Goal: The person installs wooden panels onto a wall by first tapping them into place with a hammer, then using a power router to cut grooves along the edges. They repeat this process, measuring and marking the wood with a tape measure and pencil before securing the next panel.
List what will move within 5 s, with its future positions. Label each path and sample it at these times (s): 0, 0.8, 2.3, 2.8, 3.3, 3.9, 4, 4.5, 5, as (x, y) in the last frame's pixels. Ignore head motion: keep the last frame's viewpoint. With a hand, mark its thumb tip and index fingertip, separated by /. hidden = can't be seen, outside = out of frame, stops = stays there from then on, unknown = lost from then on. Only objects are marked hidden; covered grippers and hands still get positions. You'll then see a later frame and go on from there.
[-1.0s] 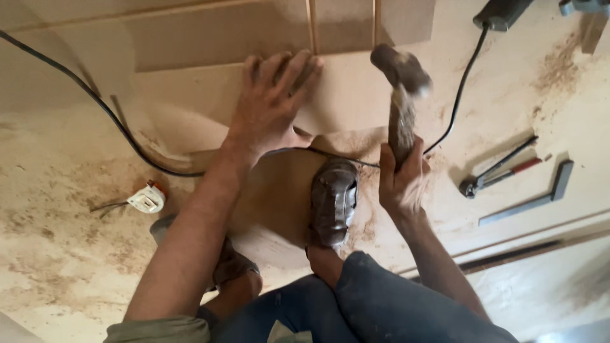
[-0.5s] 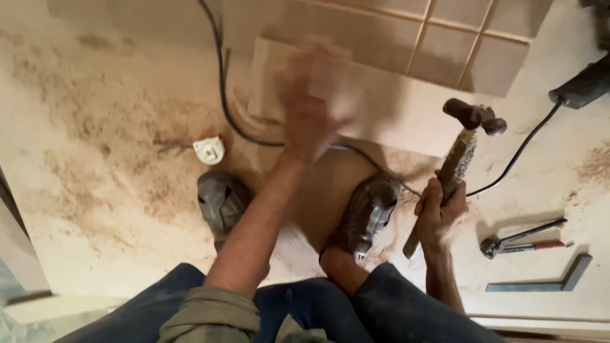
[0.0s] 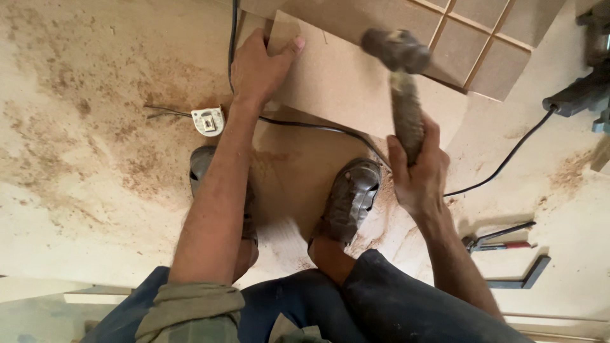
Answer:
ball-peen hammer: (405, 100) (382, 97) (432, 219) (405, 200) (404, 206) stops
narrow MDF plank: (364, 88) (358, 93) (358, 99) (369, 4) outside outside outside outside outside
left hand: (303, 41)/(272, 39) (314, 39)/(290, 39) (278, 35)/(263, 33) (280, 62)/(294, 61) (253, 99)/(265, 119) outside outside outside outside
right hand: (395, 138)/(409, 121) (379, 125)/(392, 109) (411, 230)/(432, 233) (390, 179)/(414, 167) (299, 111)/(320, 79) (288, 80)/(302, 50) (288, 86)/(304, 56) (310, 103)/(332, 85) (297, 92)/(312, 75)

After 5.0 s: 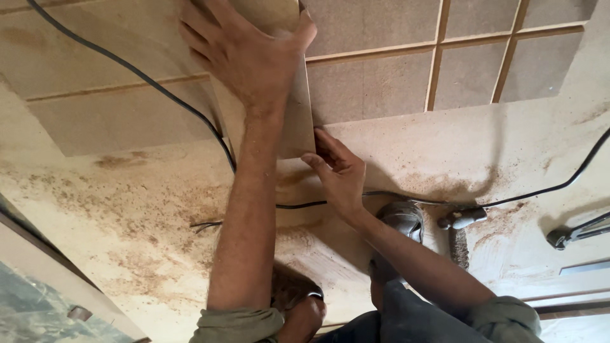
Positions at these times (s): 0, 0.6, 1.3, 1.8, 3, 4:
ball-peen hammer: (459, 235) (459, 235) (459, 235) (459, 235) (486, 108) outside
narrow MDF plank: (259, 43) (255, 32) outside outside outside outside
left hand: (303, 24)/outside (306, 27)/outside outside outside outside outside
right hand: (308, 157)/(317, 129) (307, 157)/(314, 130) (307, 160)/(317, 132) (307, 162)/(316, 135) (445, 159)/(483, 117) outside

